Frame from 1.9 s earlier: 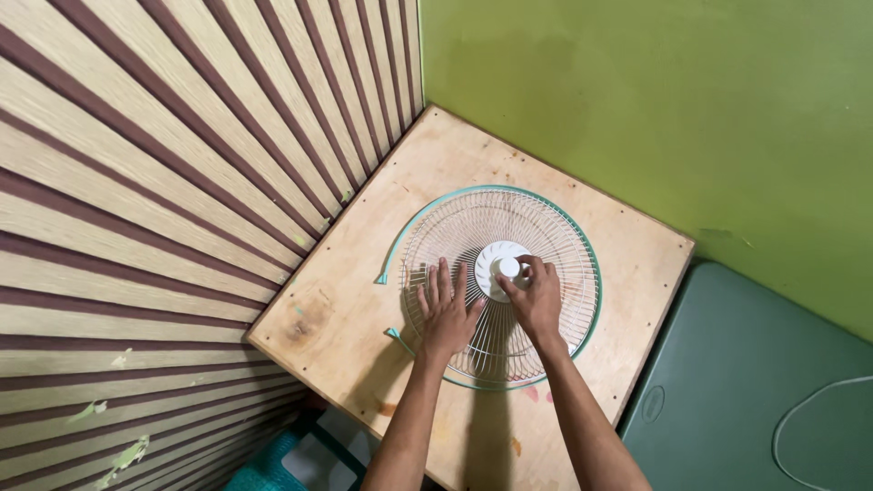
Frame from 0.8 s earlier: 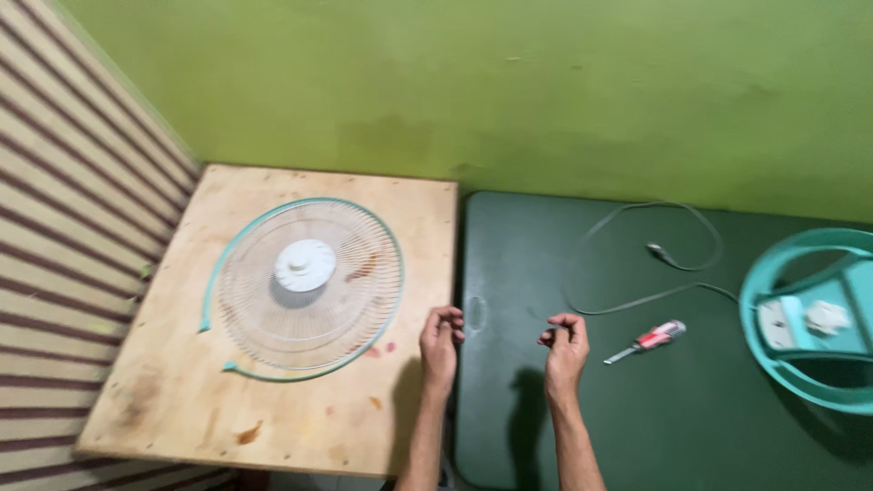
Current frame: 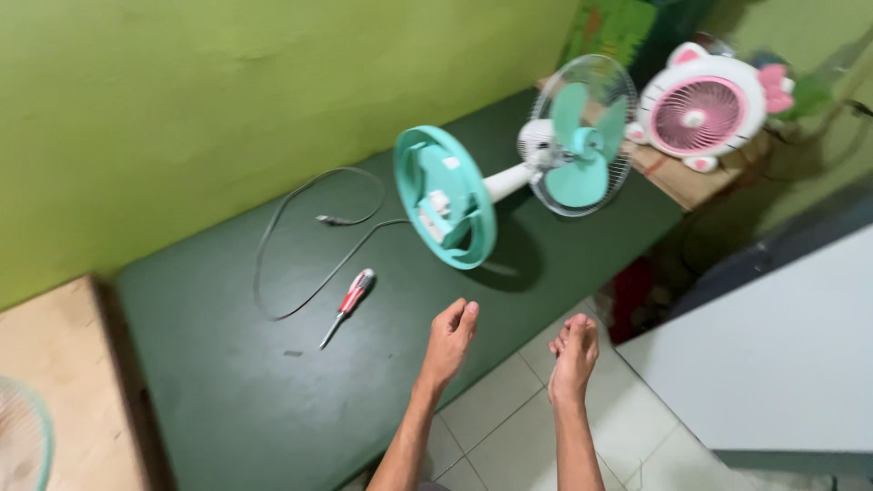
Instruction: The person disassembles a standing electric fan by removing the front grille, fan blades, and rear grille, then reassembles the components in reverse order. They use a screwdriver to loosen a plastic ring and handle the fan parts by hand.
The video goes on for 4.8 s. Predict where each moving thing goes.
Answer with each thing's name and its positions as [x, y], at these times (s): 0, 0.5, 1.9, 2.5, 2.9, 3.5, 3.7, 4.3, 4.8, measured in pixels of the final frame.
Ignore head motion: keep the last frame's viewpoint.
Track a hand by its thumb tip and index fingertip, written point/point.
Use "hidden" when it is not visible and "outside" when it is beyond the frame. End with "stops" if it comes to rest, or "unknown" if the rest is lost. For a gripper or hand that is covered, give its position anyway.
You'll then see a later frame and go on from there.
teal three-blade fan propeller: [584, 143] [584, 143] [597, 125] [578, 143] [572, 143] [581, 139] [582, 137] [586, 134] [588, 128]
left hand: [474, 306]/[465, 330] [564, 254]/[554, 277] [568, 135]/[564, 136] [535, 157]/[525, 144] [526, 169]/[524, 146] [530, 168]/[526, 148] [529, 170]/[525, 150] [528, 171]/[523, 151] [535, 164]/[529, 144]
right hand: [585, 316]/[568, 327] [659, 284]/[628, 304] [607, 117]/[616, 105] [583, 148]/[594, 116] [589, 138]/[588, 126] [593, 136]/[591, 116] [599, 135]/[589, 115] [601, 129]/[590, 114] [601, 131]/[602, 108]

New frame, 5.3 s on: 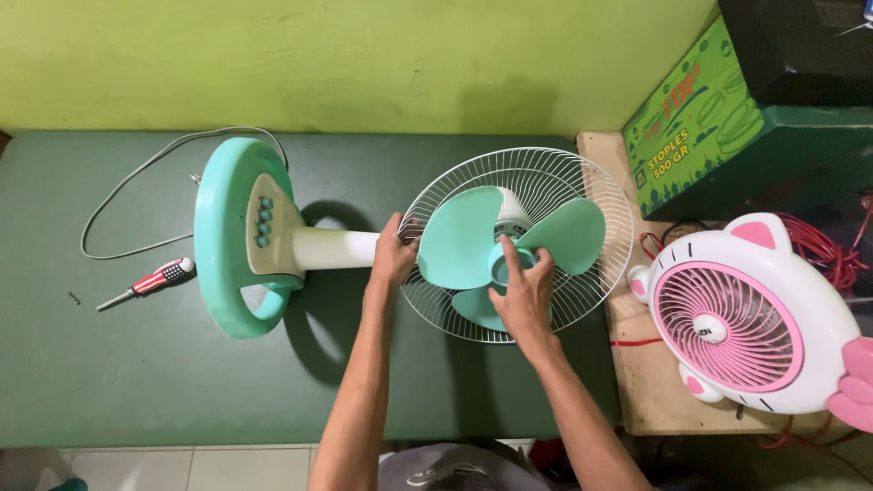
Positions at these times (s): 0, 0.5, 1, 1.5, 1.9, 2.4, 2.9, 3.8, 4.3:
teal three-blade fan propeller: [513, 265] [514, 268] [520, 274] [542, 286] [479, 286] [159, 347] outside outside outside
left hand: [421, 235]/[418, 221] [410, 242]/[422, 226] [414, 238]/[421, 228] [419, 236]/[415, 228] [346, 265]/[348, 272] [154, 367]/[162, 360] outside outside outside
right hand: [492, 292]/[510, 239] [503, 292]/[513, 244] [501, 291]/[525, 244] [509, 291]/[561, 255] [452, 285]/[514, 252] [190, 341]/[230, 278] outside/[5, 353] outside outside

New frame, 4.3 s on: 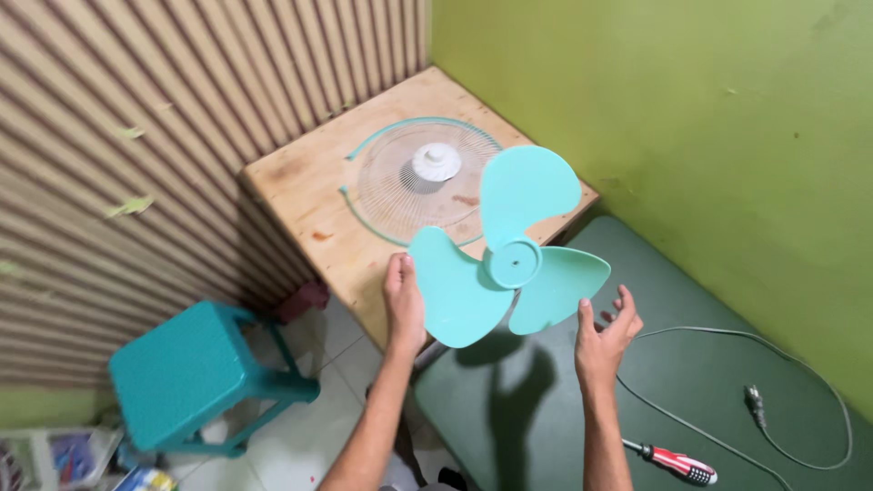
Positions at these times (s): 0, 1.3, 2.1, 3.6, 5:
teal three-blade fan propeller: [514, 262] [465, 125] [466, 123] hidden hidden
left hand: [406, 258]/[420, 265] [412, 120]/[418, 114] [508, 247]/[499, 257] outside outside
right hand: [585, 304]/[620, 289] [486, 204]/[498, 202] [582, 337]/[561, 330] outside outside

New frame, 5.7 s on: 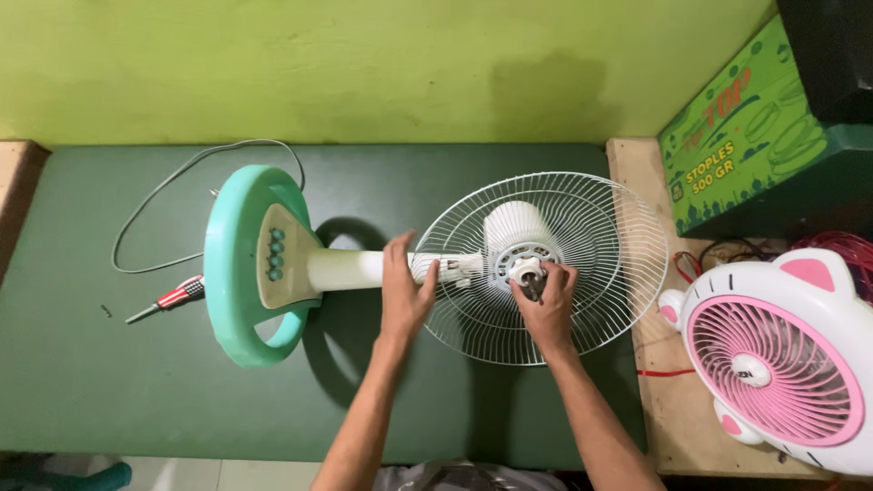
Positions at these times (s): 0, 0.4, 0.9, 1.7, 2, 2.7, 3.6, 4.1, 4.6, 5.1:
left hand: [432, 262]/[414, 233] [431, 260]/[436, 258] stops

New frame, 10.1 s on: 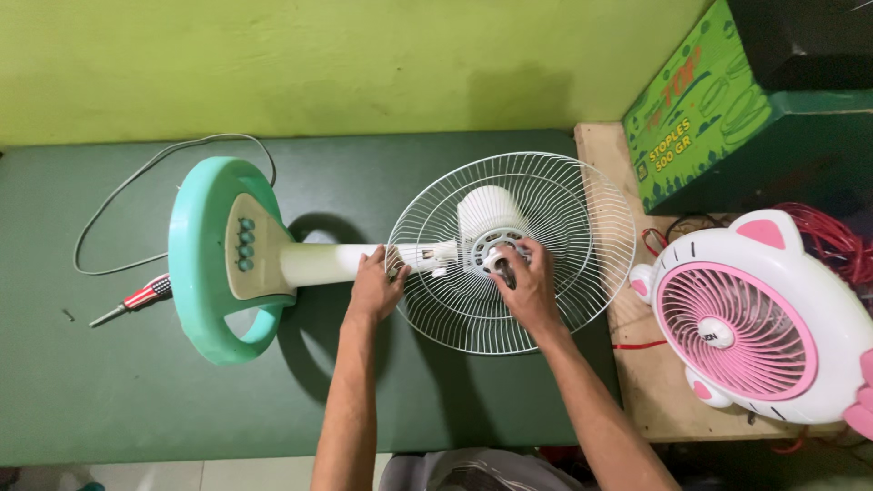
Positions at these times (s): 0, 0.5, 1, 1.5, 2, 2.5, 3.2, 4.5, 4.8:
right hand: [486, 278]/[504, 247] [498, 280]/[508, 246] [490, 281]/[513, 246] [497, 281]/[507, 246] [494, 282]/[499, 247] [500, 276]/[496, 248] [503, 278]/[501, 246] [479, 279]/[513, 251] [507, 278]/[497, 248]

